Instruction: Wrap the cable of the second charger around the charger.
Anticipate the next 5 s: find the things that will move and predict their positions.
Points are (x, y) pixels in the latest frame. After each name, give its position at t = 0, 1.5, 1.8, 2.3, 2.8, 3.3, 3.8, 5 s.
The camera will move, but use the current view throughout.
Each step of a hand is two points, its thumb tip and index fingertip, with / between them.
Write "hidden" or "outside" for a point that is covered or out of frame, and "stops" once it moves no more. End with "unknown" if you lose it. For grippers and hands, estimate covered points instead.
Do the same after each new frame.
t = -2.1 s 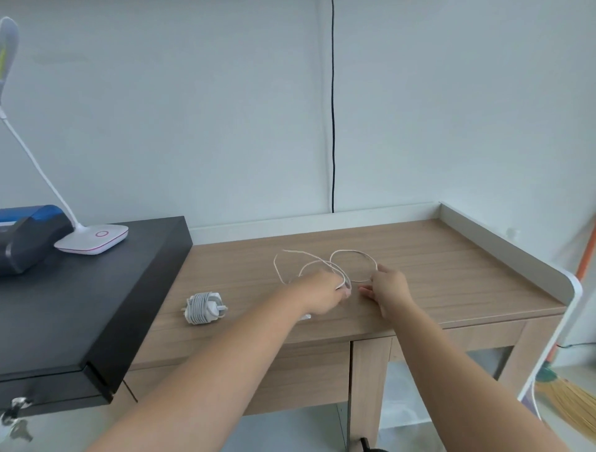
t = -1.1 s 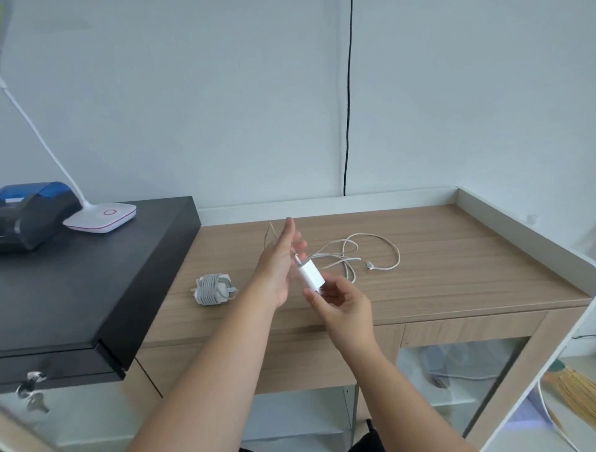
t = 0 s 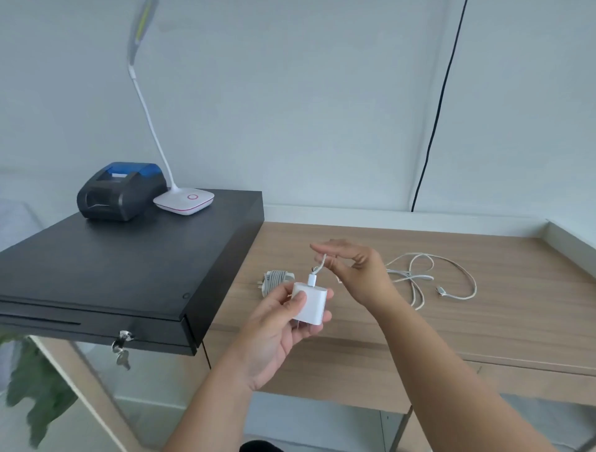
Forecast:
white charger with cable: (309, 303) (339, 247) (348, 255) (375, 275) (384, 257) (360, 233) (375, 256) (397, 243)
left hand: (309, 291)/(313, 289) (337, 245)/(333, 240) (350, 251)/(344, 244) (371, 274)/(373, 249) (387, 255)/(382, 236) (353, 229)/(355, 231) (376, 253)/(370, 240) (388, 242)/(391, 227)
right hand: (319, 258)/(311, 245) (357, 283)/(349, 292) (369, 284)/(371, 300) (392, 250)/(401, 253) (386, 240)/(376, 266) (371, 279)/(375, 293) (393, 260)/(400, 275) (398, 262)/(406, 299)

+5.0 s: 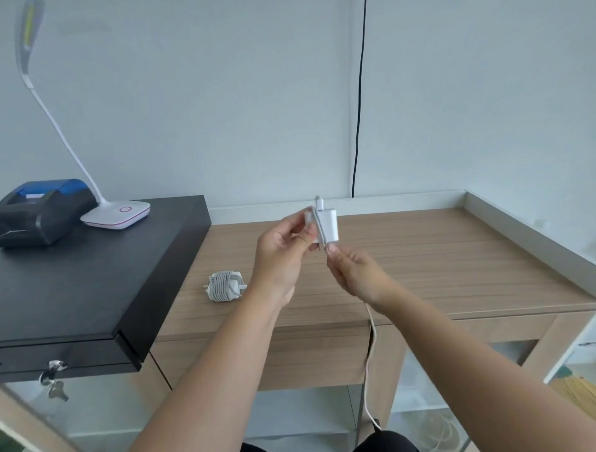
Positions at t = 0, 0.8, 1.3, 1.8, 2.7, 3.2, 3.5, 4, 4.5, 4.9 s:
white charger with cable: (323, 226) (306, 238) (313, 253) (319, 249) (306, 231) (305, 235) (296, 246) (316, 272) (318, 269) (307, 259)
left hand: (314, 227)/(316, 212) (299, 234)/(299, 225) (306, 246)/(310, 225) (305, 246)/(310, 224) (298, 231)/(295, 220) (305, 235)/(300, 217) (303, 249)/(299, 227) (321, 284)/(321, 261) (314, 269)/(319, 256) (307, 256)/(308, 252)
right hand: (326, 244)/(337, 277) (317, 260)/(316, 274) (316, 227)/(325, 233) (316, 221)/(317, 235) (311, 233)/(300, 242) (312, 246)/(306, 248) (330, 248)/(332, 254) (321, 257)/(326, 255) (325, 253)/(331, 275) (328, 284)/(325, 297)

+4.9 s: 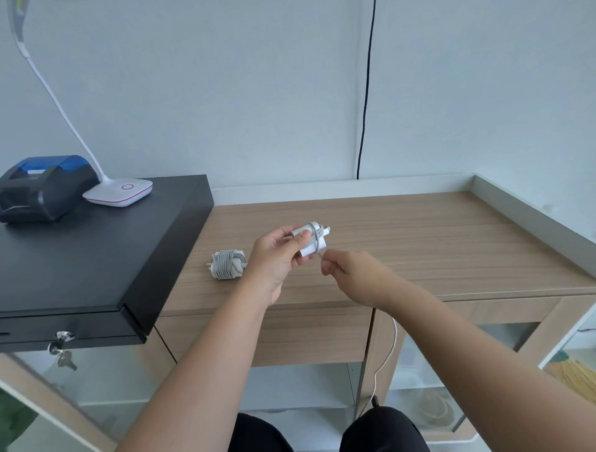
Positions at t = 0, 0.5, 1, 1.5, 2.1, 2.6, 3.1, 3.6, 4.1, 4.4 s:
white charger with cable: (310, 239) (315, 253) (335, 276) (333, 270) (319, 261) (328, 287) (328, 265) (311, 260) (330, 280) (343, 279)
left hand: (310, 235)/(311, 231) (322, 247)/(321, 241) (331, 279)/(340, 267) (333, 269)/(336, 253) (318, 253)/(321, 246) (331, 287)/(334, 274) (322, 262)/(327, 249) (312, 255)/(311, 246) (332, 277)/(336, 262) (343, 280)/(337, 261)
right hand: (331, 263)/(328, 276) (327, 261)/(326, 266) (329, 248)/(345, 262) (342, 251)/(355, 277) (335, 286)/(334, 299) (334, 266)/(345, 272) (338, 265)/(345, 288) (332, 281)/(331, 290) (334, 259)/(350, 263) (344, 252)/(358, 277)

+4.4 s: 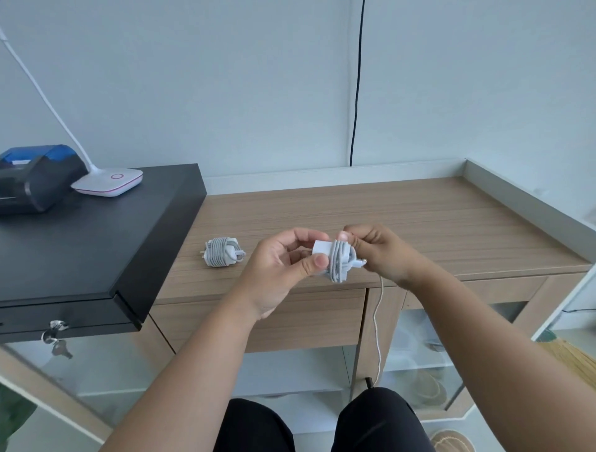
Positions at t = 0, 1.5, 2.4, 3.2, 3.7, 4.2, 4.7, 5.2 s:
white charger with cable: (335, 260) (331, 253) (323, 266) (309, 243) (328, 276) (336, 263) (315, 248) (322, 257)
left hand: (335, 260)/(329, 243) (321, 248)/(325, 232) (327, 262)/(326, 242) (301, 237)/(297, 230) (321, 269)/(324, 254) (320, 263)/(328, 238) (301, 244)/(302, 230) (316, 254)/(317, 237)
right hand: (336, 234)/(350, 259) (331, 248)/(339, 268) (329, 248)/(341, 253) (317, 278)/(324, 290) (335, 247)/(342, 258) (337, 243)/(344, 261) (322, 284)/(317, 283) (332, 257)/(336, 262)

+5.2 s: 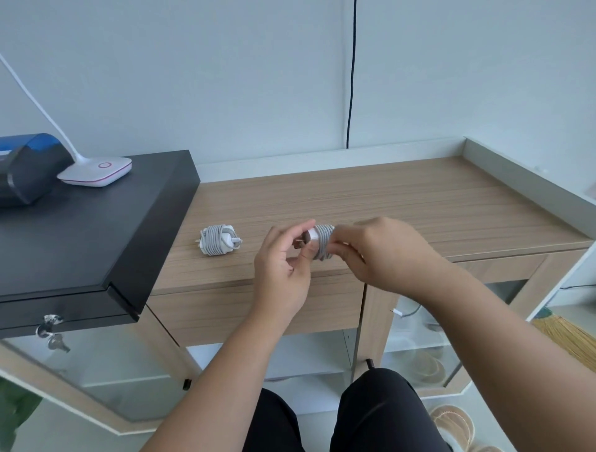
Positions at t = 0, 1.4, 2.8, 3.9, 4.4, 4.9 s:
white charger with cable: (320, 241) (314, 242) (304, 240) (324, 273) (310, 246) (308, 244)
left hand: (315, 239)/(315, 221) (317, 255)/(303, 226) (297, 239)/(294, 224) (330, 282)/(328, 252) (326, 253)/(313, 225) (304, 240)/(305, 225)
right hand: (331, 241)/(335, 246) (333, 230)/(322, 226) (325, 251)/(316, 242) (339, 247)/(344, 250) (332, 246)/(323, 242) (327, 254)/(325, 250)

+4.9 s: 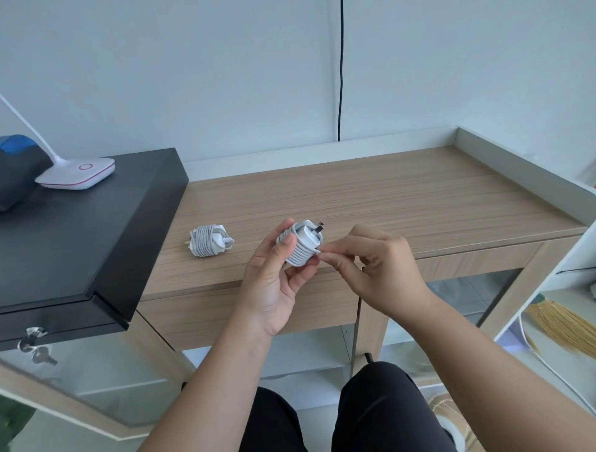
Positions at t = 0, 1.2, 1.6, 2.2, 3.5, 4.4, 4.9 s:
white charger with cable: (301, 242) (303, 264) (294, 265) (299, 259) (295, 271) (301, 263) (299, 260)
left hand: (296, 238)/(297, 223) (296, 250)/(316, 243) (272, 236)/(300, 256) (292, 240)/(310, 239) (264, 232)/(315, 261) (313, 263)/(316, 247) (287, 245)/(311, 242)
right hand: (321, 253)/(319, 248) (327, 257)/(331, 252) (312, 268)/(317, 264) (316, 261)/(318, 258) (312, 274)/(312, 272) (319, 259)/(320, 258) (314, 262)/(312, 257)

